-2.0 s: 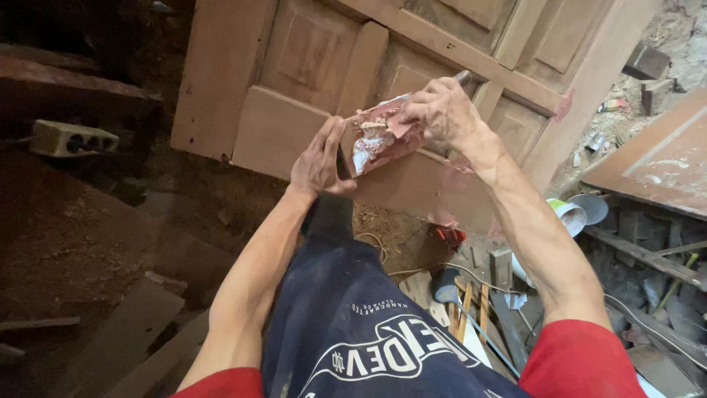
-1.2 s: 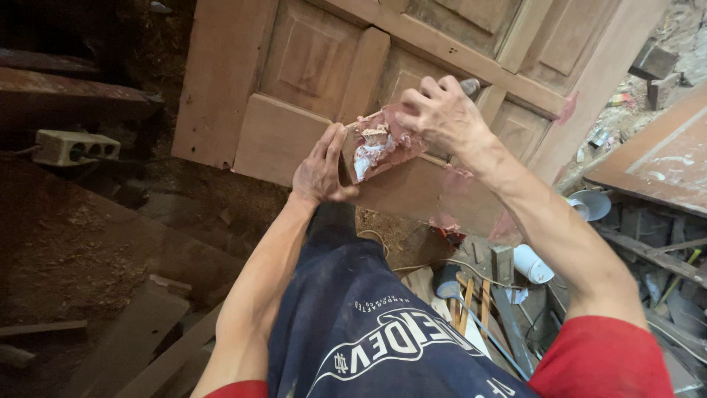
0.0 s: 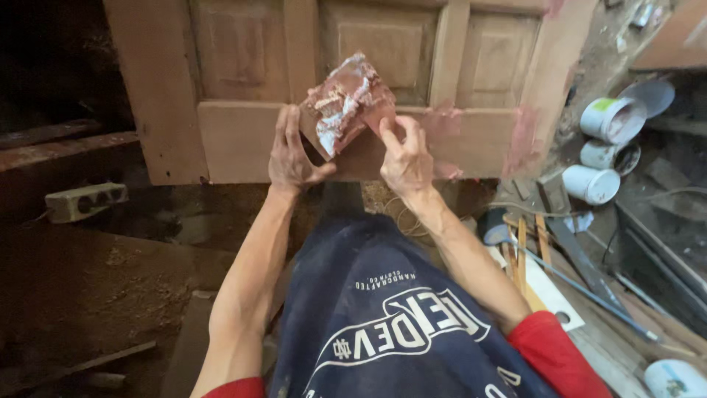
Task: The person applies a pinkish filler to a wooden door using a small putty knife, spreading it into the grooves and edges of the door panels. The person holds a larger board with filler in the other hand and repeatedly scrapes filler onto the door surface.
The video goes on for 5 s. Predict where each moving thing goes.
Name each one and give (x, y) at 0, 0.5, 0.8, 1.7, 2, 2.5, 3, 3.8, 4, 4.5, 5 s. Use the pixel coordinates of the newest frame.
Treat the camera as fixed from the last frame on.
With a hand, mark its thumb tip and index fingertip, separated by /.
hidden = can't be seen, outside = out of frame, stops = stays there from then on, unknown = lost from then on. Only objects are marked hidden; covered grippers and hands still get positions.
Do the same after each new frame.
wooden board with pink filler: (344, 106) (342, 105) (345, 106) (361, 95) stops
small putty knife: (387, 129) (391, 123) (417, 147) (433, 216) (460, 197) (442, 196) (453, 134) (452, 138) (447, 135) (444, 151) (444, 157)
left hand: (341, 165)/(291, 110) (341, 162)/(291, 109) (331, 153)/(293, 107) (353, 146)/(322, 104) (349, 145)/(318, 103) (353, 147)/(319, 103) (353, 148)/(315, 104) (354, 148)/(316, 101) (353, 146)/(317, 101) (353, 142)/(315, 100) (352, 148)/(316, 103)
right hand: (392, 151)/(381, 126) (387, 131)/(379, 122) (417, 166)/(407, 143) (425, 210)/(439, 199) (455, 195)/(468, 183) (438, 192)/(443, 181) (442, 142)/(453, 122) (445, 147)/(449, 130) (436, 147)/(442, 129) (435, 158)/(438, 141) (439, 163)/(443, 147)

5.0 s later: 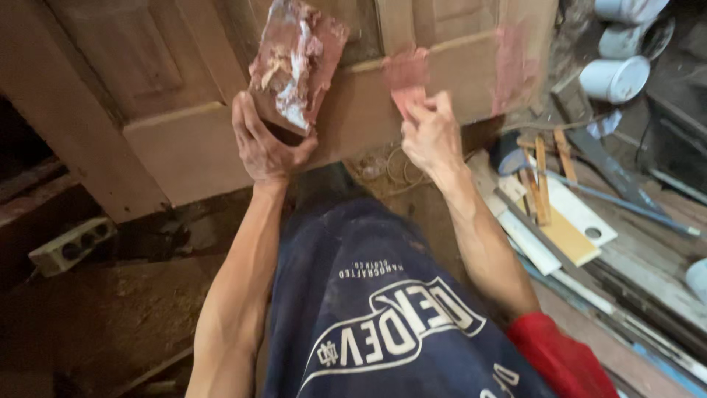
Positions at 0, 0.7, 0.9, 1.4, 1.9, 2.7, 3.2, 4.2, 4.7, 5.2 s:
wooden board with pink filler: (296, 66) (294, 63) (296, 61) (296, 66) (293, 63) (293, 63) (292, 67) (303, 39) (312, 31) (315, 28)
small putty knife: (415, 115) (413, 83) (418, 110) (419, 102) (419, 131) (403, 163) (402, 164) (476, 142) (458, 43) (463, 28)
left hand: (308, 132)/(245, 96) (307, 129)/(241, 92) (307, 128)/(243, 93) (307, 127)/(243, 93) (310, 127)/(245, 93) (307, 130)/(248, 94) (305, 132)/(245, 97) (319, 109)/(256, 74) (334, 95)/(261, 54) (339, 88)/(262, 55)
right hand: (411, 123)/(411, 103) (406, 95)/(406, 71) (411, 118)/(411, 98) (409, 120)/(411, 102) (412, 140)/(417, 119) (396, 159)/(396, 142) (398, 163)/(397, 144) (476, 143)/(472, 125) (472, 47)/(443, 41) (478, 38)/(456, 35)

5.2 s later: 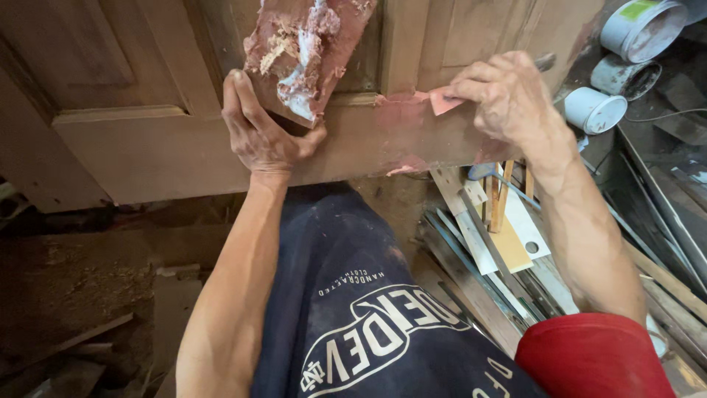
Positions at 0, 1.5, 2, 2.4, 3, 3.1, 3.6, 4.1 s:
small putty knife: (466, 92) (450, 107) (455, 126) (423, 130) (430, 135) (458, 115) (460, 78) (452, 76)
right hand: (478, 106)/(458, 97) (451, 120)/(434, 104) (444, 141)/(443, 109) (408, 142)/(425, 118) (428, 142)/(432, 125) (462, 120)/(459, 107) (470, 72)/(457, 64) (461, 71)/(450, 55)

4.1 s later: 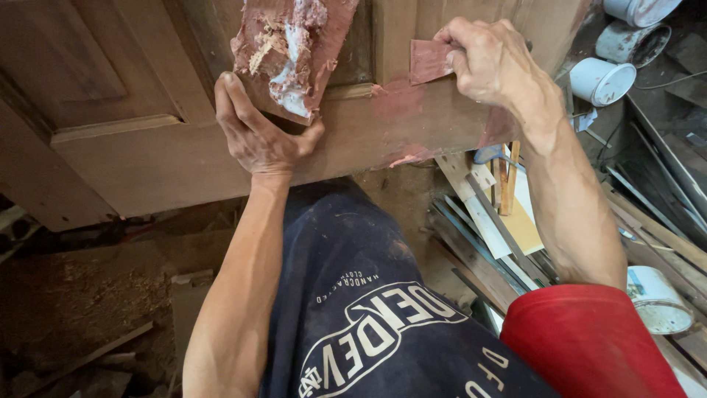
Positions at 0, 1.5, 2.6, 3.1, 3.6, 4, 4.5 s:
wooden board with pink filler: (292, 51) (290, 34) (291, 34) (297, 32) (298, 36) (297, 35) (296, 45)
small putty knife: (449, 57) (486, 96) (448, 111) (456, 86) (446, 100) (445, 99) (439, 118)
left hand: (315, 115)/(229, 77) (314, 117)/(226, 76) (317, 122)/(229, 75) (317, 114)/(229, 76) (316, 116)/(230, 74) (316, 118)/(228, 77) (312, 131)/(242, 70)
right hand: (457, 52)/(444, 36) (490, 97)/(490, 83) (438, 125)/(442, 95) (461, 110)/(454, 82) (450, 112)/(432, 93) (448, 122)/(426, 98) (445, 145)/(415, 121)

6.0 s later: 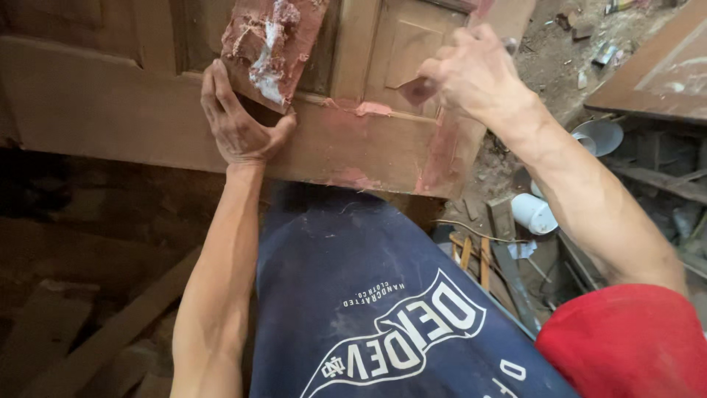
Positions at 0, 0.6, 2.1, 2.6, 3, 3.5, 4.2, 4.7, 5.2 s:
wooden board with pink filler: (274, 44) (273, 48) (273, 50) (275, 49) (275, 50) (274, 47) (274, 42) (269, 38) (264, 72)
small putty knife: (435, 81) (399, 78) (388, 85) (392, 87) (388, 85) (404, 110) (348, 137) (334, 145) (326, 157)
left hand: (286, 111)/(215, 63) (283, 115)/(215, 64) (283, 117)/(214, 70) (286, 114)/(213, 66) (284, 117)/(215, 67) (288, 111)/(213, 64) (288, 113)/(218, 64) (289, 115)/(214, 60) (252, 145)/(190, 68)
right hand: (442, 84)/(435, 76) (395, 85)/(401, 87) (394, 83)/(401, 79) (403, 96)/(408, 95) (399, 95)/(406, 94) (400, 109)/(401, 91) (337, 154)/(346, 133) (327, 152)/(336, 132) (321, 165)/(329, 149)

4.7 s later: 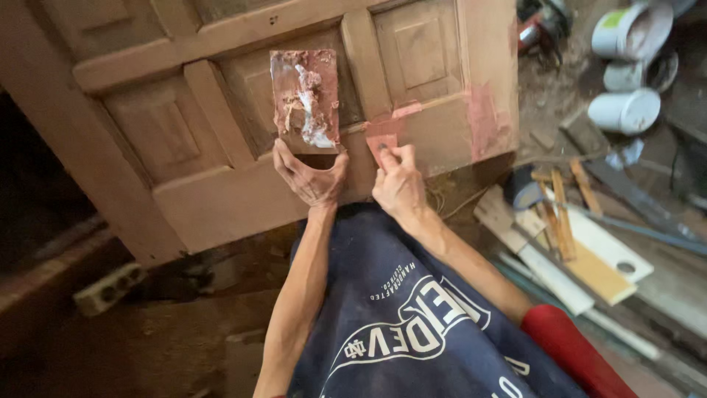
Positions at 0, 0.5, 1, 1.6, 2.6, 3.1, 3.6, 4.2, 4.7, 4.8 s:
wooden board with pink filler: (305, 102) (311, 128) (307, 132) (259, 139) (117, 132) (118, 123) (117, 125) (133, 163) (146, 173) (152, 172)
small putty knife: (386, 155) (384, 168) (331, 180) (347, 184) (242, 190) (246, 180) (250, 201) (286, 226) (278, 248) (271, 247)
left hand: (342, 149)/(277, 139) (324, 184)/(265, 153) (320, 186)/(258, 157) (285, 202)/(214, 171) (166, 174)/(72, 163) (169, 173)/(73, 160) (167, 175)/(70, 160) (168, 173)/(81, 170) (174, 174)/(91, 168) (172, 174)/(82, 171)
right hand: (383, 163)/(383, 143) (383, 176)/(383, 160) (336, 195)/(327, 179) (348, 199)/(341, 183) (241, 204)/(232, 187) (246, 206)/(239, 187) (252, 216)/(250, 201) (284, 235)/(279, 227) (281, 262)/(280, 252) (274, 256)/(273, 246)

